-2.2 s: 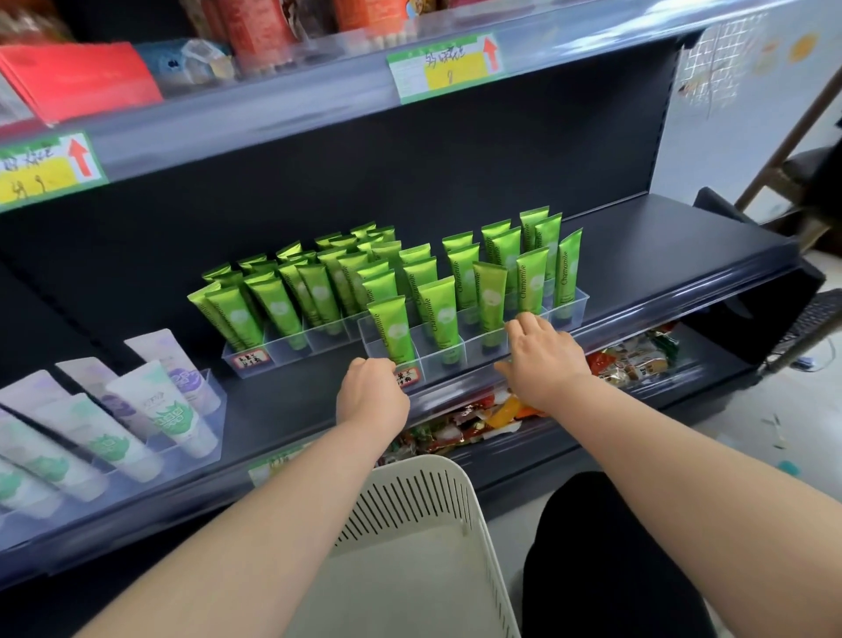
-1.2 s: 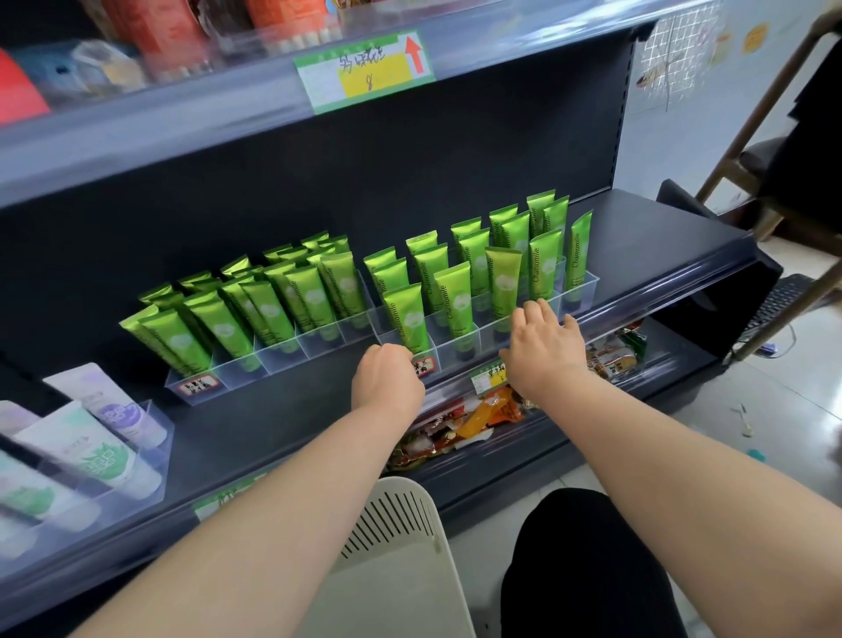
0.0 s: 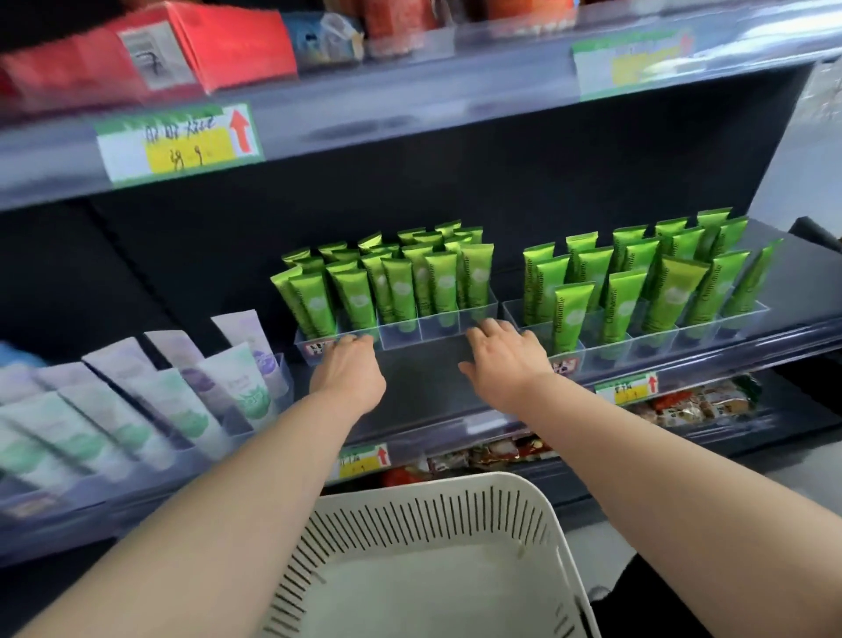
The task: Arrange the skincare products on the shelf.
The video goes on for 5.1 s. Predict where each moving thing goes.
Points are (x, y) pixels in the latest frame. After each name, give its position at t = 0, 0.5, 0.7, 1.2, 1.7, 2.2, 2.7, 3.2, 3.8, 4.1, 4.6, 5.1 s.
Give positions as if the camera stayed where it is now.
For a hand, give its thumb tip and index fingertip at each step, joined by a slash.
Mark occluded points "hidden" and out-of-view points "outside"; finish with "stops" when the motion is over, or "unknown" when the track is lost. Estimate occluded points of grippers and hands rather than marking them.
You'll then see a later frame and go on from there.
clear tray of green tubes: (395, 316) (395, 317) (395, 317) (396, 336) (403, 368) (404, 384) (411, 386) stops
green tube: (478, 274) (479, 274) (479, 274) (485, 290) (498, 318) (506, 331) (510, 331) (507, 335) stops
green tube: (443, 283) (441, 279) (441, 280) (446, 299) (455, 327) (461, 339) (464, 345) stops
green tube: (400, 289) (401, 288) (400, 289) (403, 309) (406, 338) (410, 354) stops
green tube: (357, 297) (355, 298) (355, 300) (354, 319) (353, 353) (355, 370) hidden hidden hidden hidden hidden hidden
green tube: (314, 304) (313, 301) (312, 301) (306, 320) (297, 357) (295, 377) hidden hidden hidden hidden hidden hidden
left hand: (364, 366)/(366, 338) (348, 361)/(352, 323) (345, 362)/(351, 326) (354, 377)/(350, 346) (366, 412)/(351, 383) (363, 432)/(352, 401) (386, 379)/(386, 383) (466, 274)/(468, 268) (497, 272)/(492, 276) (501, 280)/(499, 283) (464, 262)/(469, 258) (478, 254)/(487, 252)
right hand: (459, 356)/(469, 329) (431, 339)/(442, 303) (432, 338)/(443, 317) (432, 356)/(447, 336) (439, 392)/(457, 370) (447, 410)/(463, 385) (476, 381)/(482, 357) (514, 296)/(508, 272) (532, 295)/(507, 294) (542, 278)/(522, 275) (537, 255)/(519, 247) (550, 262)/(521, 247)

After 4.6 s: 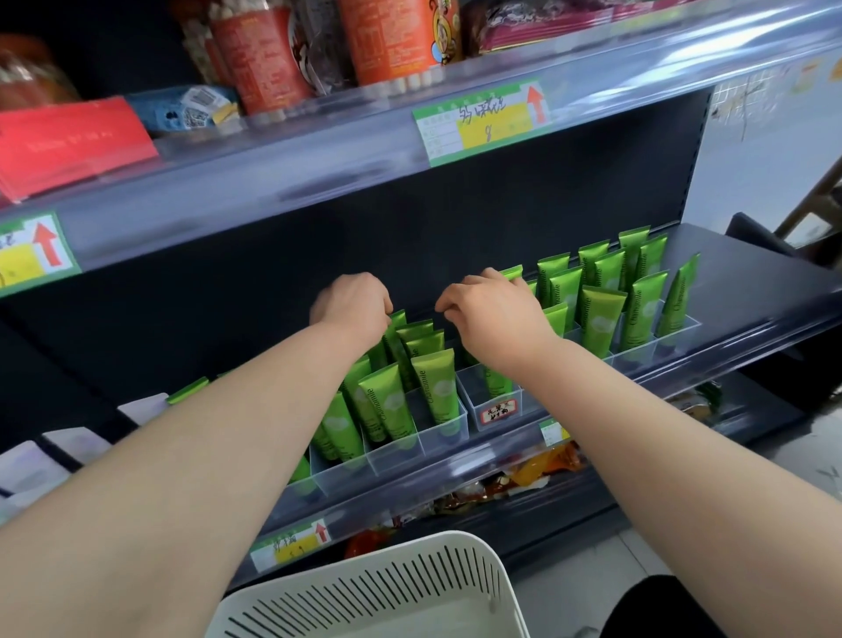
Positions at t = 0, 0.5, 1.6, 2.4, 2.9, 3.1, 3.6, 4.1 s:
left hand: (386, 313)/(392, 307) (401, 303)/(411, 299) (359, 355)/(360, 355) (333, 331)/(345, 326) (353, 311)/(364, 315) (353, 317)/(368, 316) (363, 344)/(370, 337) (359, 321)/(357, 316)
right hand: (452, 302)/(435, 295) (467, 307)/(438, 294) (374, 365)/(370, 359) (396, 333)/(384, 325) (408, 329)/(389, 320) (403, 327)/(385, 317) (395, 315)/(373, 313) (403, 321)/(375, 312)

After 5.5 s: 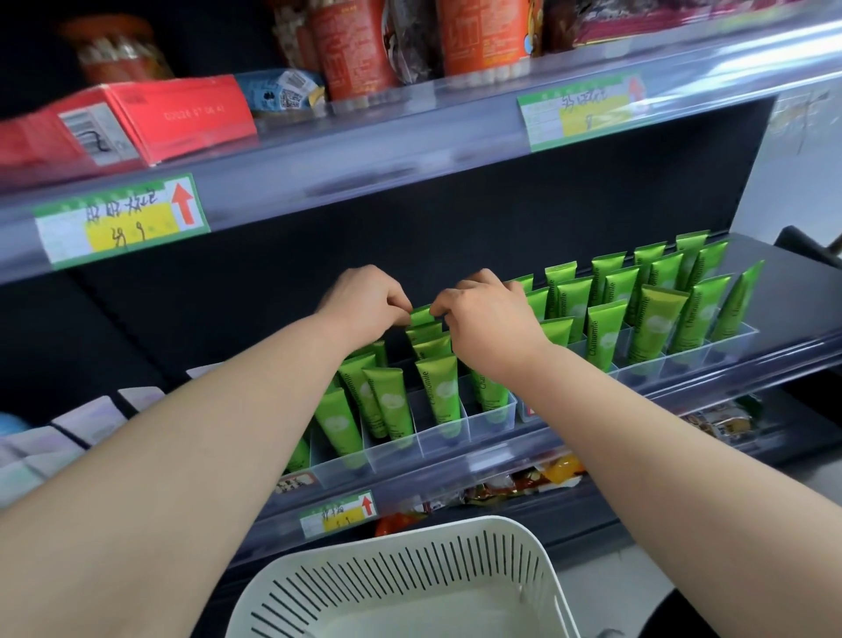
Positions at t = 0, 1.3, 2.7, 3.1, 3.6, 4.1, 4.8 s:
left hand: (411, 315)/(414, 311) (360, 352)/(367, 353) (352, 318)/(351, 311) (363, 313)/(373, 313) (339, 314)/(352, 307) (301, 357)/(306, 353) (315, 361)/(326, 360)
right hand: (457, 315)/(430, 302) (399, 372)/(387, 339) (402, 347)/(399, 323) (415, 330)/(405, 314) (386, 338)/(375, 314) (330, 384)/(331, 393) (362, 363)/(340, 347)

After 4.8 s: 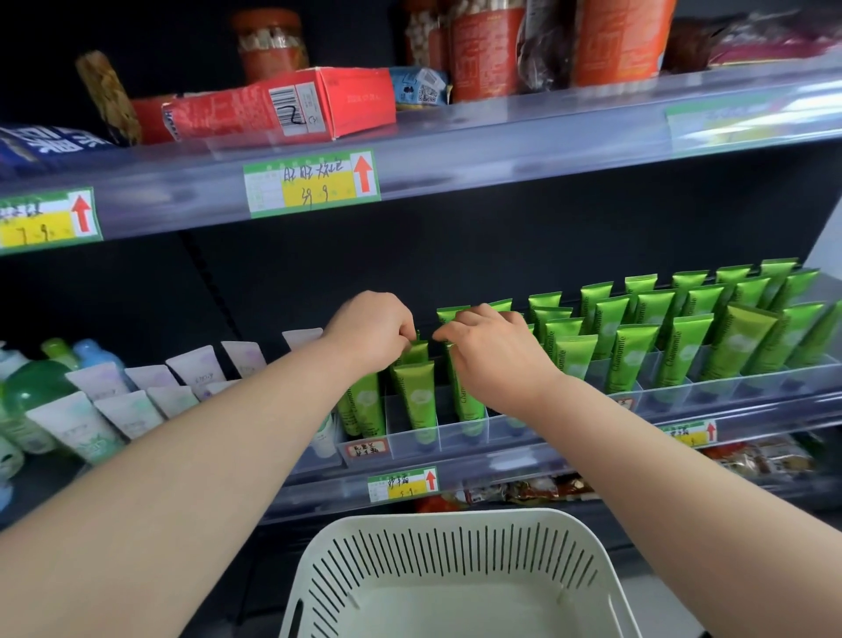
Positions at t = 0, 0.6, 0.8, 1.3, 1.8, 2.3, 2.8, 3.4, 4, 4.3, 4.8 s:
left hand: (405, 337)/(413, 338) (396, 328)/(404, 325) (402, 325)/(407, 328) (380, 317)/(386, 313) (398, 308)/(405, 306) (336, 335)/(342, 336) (334, 351)/(333, 355) (353, 348)/(349, 353) (340, 324)/(350, 328) (351, 321)/(363, 322) (371, 346)/(366, 340)
right hand: (456, 342)/(432, 326) (448, 337)/(437, 322) (453, 335)/(440, 321) (447, 334)/(440, 319) (445, 328)/(439, 320) (359, 357)/(362, 356) (364, 368)/(361, 376) (398, 346)/(377, 338) (398, 334)/(387, 326) (398, 335)/(387, 328) (396, 345)/(379, 336)

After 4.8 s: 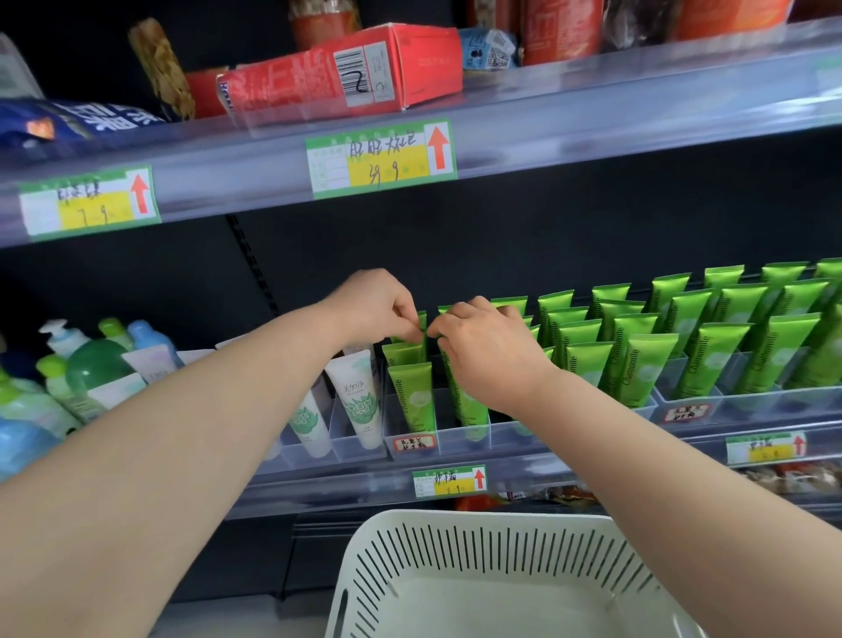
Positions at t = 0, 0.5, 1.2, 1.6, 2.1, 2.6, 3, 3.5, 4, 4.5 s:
white tube with green leaf print: (358, 400) (358, 400) (354, 403) (345, 414) (335, 416) stops
left hand: (422, 338)/(417, 331) (407, 334)/(413, 337) (293, 359)/(299, 349) (273, 364)/(276, 375) (271, 366)/(272, 380) (212, 354)/(225, 346) (166, 374)/(185, 378) (173, 381)/(188, 386) (99, 385)/(127, 372) (102, 401)/(135, 401)
right hand: (451, 337)/(431, 327) (445, 344)/(424, 334) (347, 357)/(338, 352) (349, 353)/(333, 364) (329, 365)/(334, 368) (279, 358)/(278, 344) (223, 375)/(234, 377) (234, 382)/(236, 383) (208, 372)/(207, 363) (219, 379)/(213, 374)

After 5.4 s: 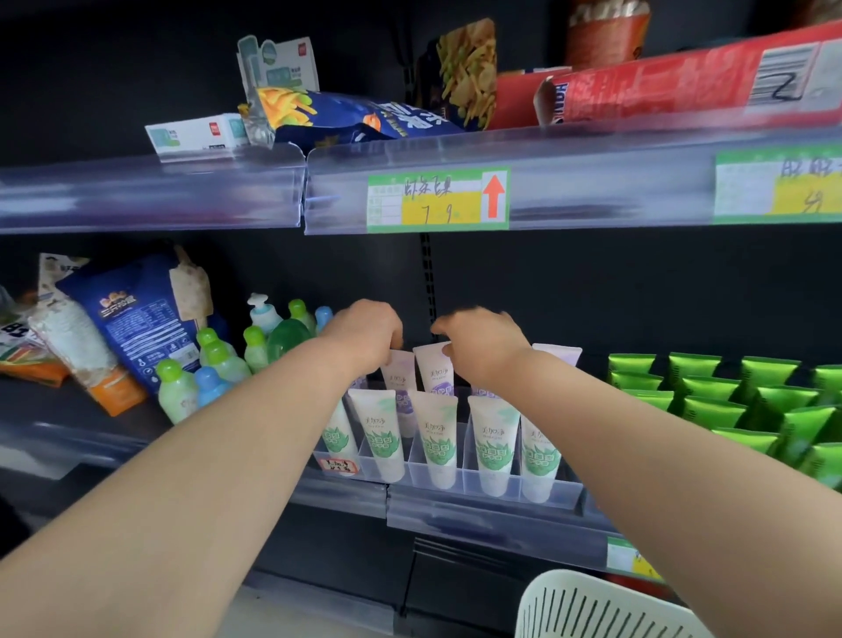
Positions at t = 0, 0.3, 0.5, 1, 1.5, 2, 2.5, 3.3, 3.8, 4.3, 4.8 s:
lilac tube: (486, 376) (486, 376) (486, 376) (486, 376) (486, 376) (486, 376) (493, 375) (513, 375) (511, 375) (503, 375) (529, 392)
lilac tube: (556, 366) (556, 366) (556, 366) (556, 366) (556, 366) (553, 372) (550, 378) (549, 379) (553, 380) (539, 379) (555, 383)
left hand: (379, 354)/(396, 350) (378, 343)/(391, 341) (386, 340)/(399, 338) (369, 334)/(385, 324) (329, 336)/(346, 337) (355, 323)/(369, 319) (483, 347)/(493, 332) (501, 343)/(507, 337) (477, 345)/(486, 350) (485, 340)/(491, 338) (538, 340)/(536, 333)
right hand: (461, 343)/(437, 332) (465, 336)/(449, 339) (474, 336)/(455, 336) (446, 337)/(441, 335) (427, 334)/(412, 326) (464, 329)/(459, 317) (559, 342)/(546, 336) (565, 343)/(544, 341) (588, 354)/(556, 345) (570, 354)/(538, 343) (630, 360)/(594, 346)

